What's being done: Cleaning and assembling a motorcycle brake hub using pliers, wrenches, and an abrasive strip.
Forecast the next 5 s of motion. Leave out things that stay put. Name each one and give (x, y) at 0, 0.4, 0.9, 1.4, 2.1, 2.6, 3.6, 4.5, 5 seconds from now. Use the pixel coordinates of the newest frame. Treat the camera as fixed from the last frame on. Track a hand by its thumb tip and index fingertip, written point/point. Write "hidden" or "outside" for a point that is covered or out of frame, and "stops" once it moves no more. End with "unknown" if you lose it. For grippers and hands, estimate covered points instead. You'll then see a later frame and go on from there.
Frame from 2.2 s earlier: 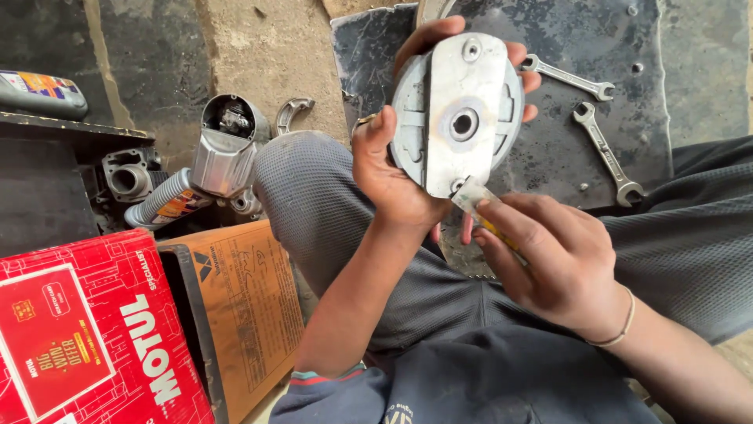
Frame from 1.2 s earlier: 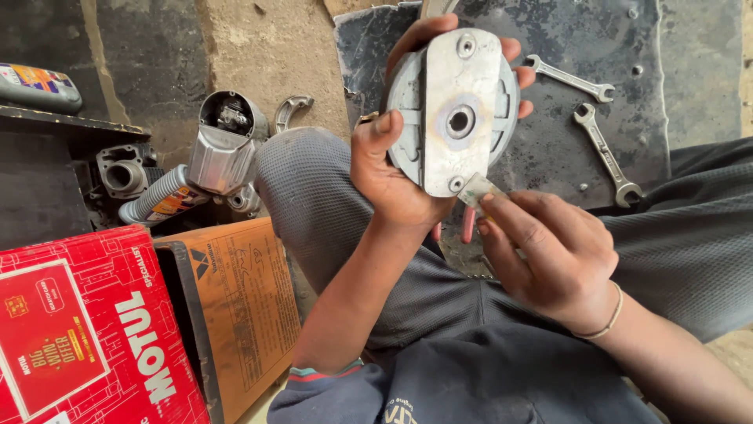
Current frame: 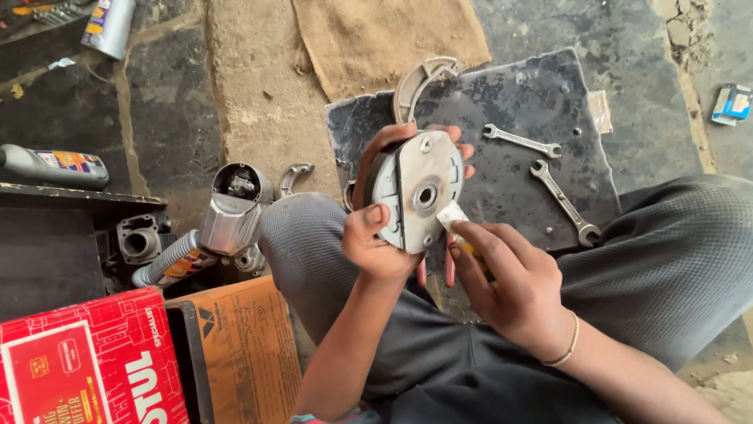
gray and yellow abrasive strip: (455, 221) (456, 209) (449, 224) (450, 207) (447, 218) (455, 193) (464, 178) (465, 161) (474, 147)
left hand: (380, 207)/(411, 130) (385, 207)/(417, 128) (374, 213)/(403, 130) (371, 208)/(400, 126) (373, 209)/(403, 129) (381, 212)/(411, 127) (388, 214)/(428, 132) (391, 218)/(427, 130) (419, 229)/(439, 138)
right hand: (456, 247)/(459, 223) (455, 238)/(460, 214) (450, 247)/(453, 229) (452, 236)/(454, 222) (451, 243)/(449, 225) (458, 229)/(454, 211) (463, 206)/(467, 189) (463, 193)/(468, 183) (477, 183)/(479, 163)

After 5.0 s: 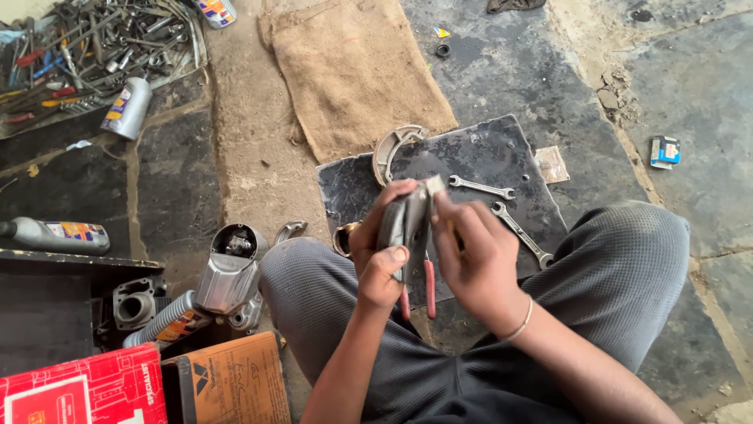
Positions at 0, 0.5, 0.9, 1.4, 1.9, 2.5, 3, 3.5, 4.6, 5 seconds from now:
round metal brake hub with plate: (406, 231) (405, 236) (405, 236) (415, 238) (398, 241) (422, 247) (437, 250) (436, 254) (429, 240) (434, 244)
gray and yellow abrasive strip: (437, 190) (442, 217) (437, 205) (445, 197) (429, 220) (483, 195) (487, 207) (489, 214) (470, 228) (473, 223)
left hand: (398, 256)/(410, 185) (378, 249)/(404, 184) (380, 253)/(405, 184) (397, 261)/(418, 194) (387, 258)/(409, 191) (403, 264)/(434, 198) (416, 268)/(447, 211) (407, 266)/(443, 211) (421, 273)/(438, 210) (432, 280)/(448, 216)
right hand: (442, 217)/(441, 201) (445, 242)/(447, 224) (440, 230)/(444, 216) (452, 224)/(450, 207) (449, 252)/(440, 230) (477, 213)/(488, 188) (482, 236)/(480, 212) (497, 247)/(498, 226) (487, 235)/(474, 230) (493, 232)/(480, 227)

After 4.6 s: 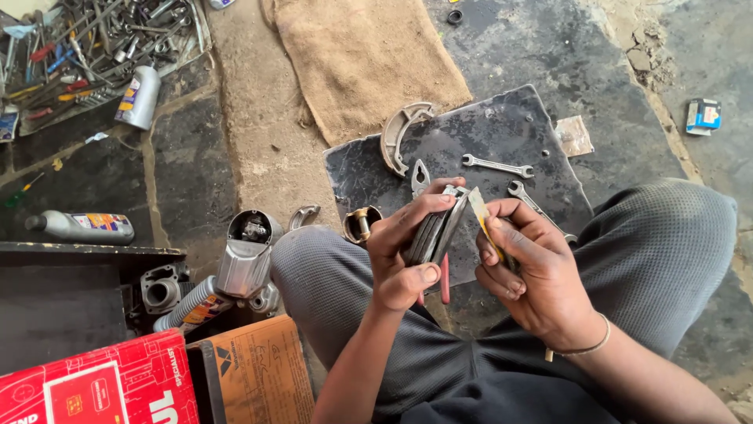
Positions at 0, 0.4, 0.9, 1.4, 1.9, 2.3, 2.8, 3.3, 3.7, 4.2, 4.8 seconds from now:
round metal brake hub with plate: (437, 232) (443, 236) (445, 241) (462, 253) (475, 260) (428, 235) (430, 230) (423, 228) (427, 231) (428, 235) (423, 229)
gray and yellow abrasive strip: (482, 216) (486, 210) (487, 209) (509, 190) (501, 192) (506, 215) (435, 238) (422, 275) (433, 281) (446, 290) (518, 177)
left hand: (428, 268)/(446, 199) (441, 274)/(457, 205) (456, 283)/(470, 215) (457, 292)/(483, 226) (457, 301)/(485, 235) (393, 227)/(433, 180) (385, 213)/(434, 181) (379, 205)/(430, 176) (378, 204)/(433, 177) (380, 205)/(435, 179) (370, 203)/(425, 174)
right hand: (501, 223)/(487, 217) (508, 219)/(493, 214) (506, 216)/(496, 211) (524, 202)/(518, 195) (516, 197)/(511, 196) (510, 233)/(519, 210) (461, 266)/(445, 239) (460, 267)/(458, 268) (477, 240)/(468, 242) (474, 258)/(469, 263) (514, 205)/(517, 211)

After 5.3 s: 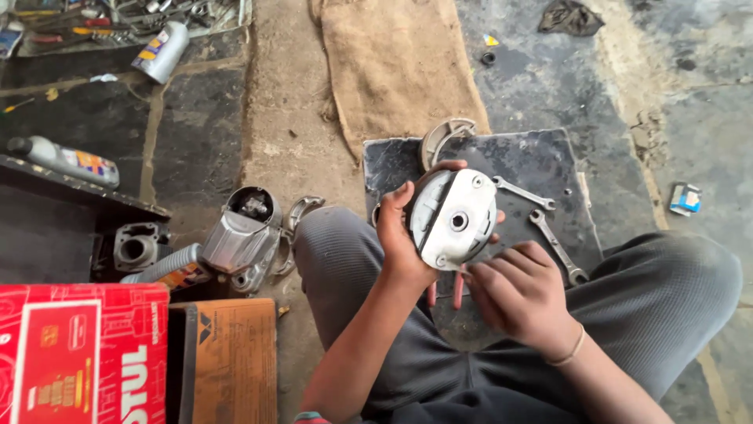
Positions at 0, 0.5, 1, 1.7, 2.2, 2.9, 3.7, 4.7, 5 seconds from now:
gray and yellow abrasive strip: (460, 270) (454, 272) (458, 262) (456, 261) (461, 255) (467, 243) (485, 212) (470, 230) (468, 225)
left hand: (403, 185)/(460, 165) (402, 184)/(453, 165) (405, 186)/(458, 166) (412, 192)/(462, 171) (421, 195)/(465, 171) (428, 198)/(467, 168) (434, 203)/(469, 167) (405, 196)/(447, 160) (412, 197)/(454, 163)
right hand: (497, 271)/(502, 285) (473, 282)/(468, 263) (468, 269)/(470, 255) (469, 270)/(468, 254) (471, 263)/(470, 250) (477, 253)/(476, 237) (488, 221)/(494, 210) (508, 255)/(483, 227) (508, 249)/(482, 217)

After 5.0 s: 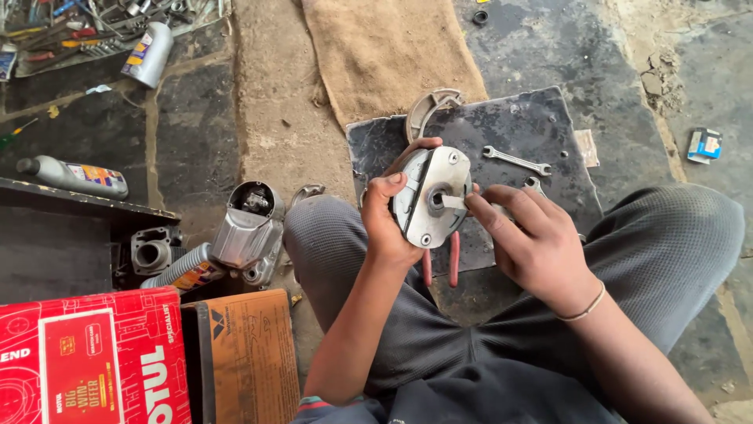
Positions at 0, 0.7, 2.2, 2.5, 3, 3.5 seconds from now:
round metal brake hub with plate: (431, 197) (431, 196) (441, 198) (439, 195) (444, 198) (453, 197)
gray and yellow abrasive strip: (455, 203) (456, 198) (469, 202) (471, 204) (469, 208) (471, 216)
left hand: (395, 179)/(437, 139) (406, 188)/(435, 141) (431, 208)/(450, 154) (438, 207)/(451, 149) (450, 218)/(459, 159) (457, 226)/(469, 162)
right hand: (499, 224)/(468, 194) (504, 228)/(467, 187) (503, 225)/(477, 190) (492, 218)/(482, 191) (484, 223)/(476, 199) (488, 225)/(464, 210)

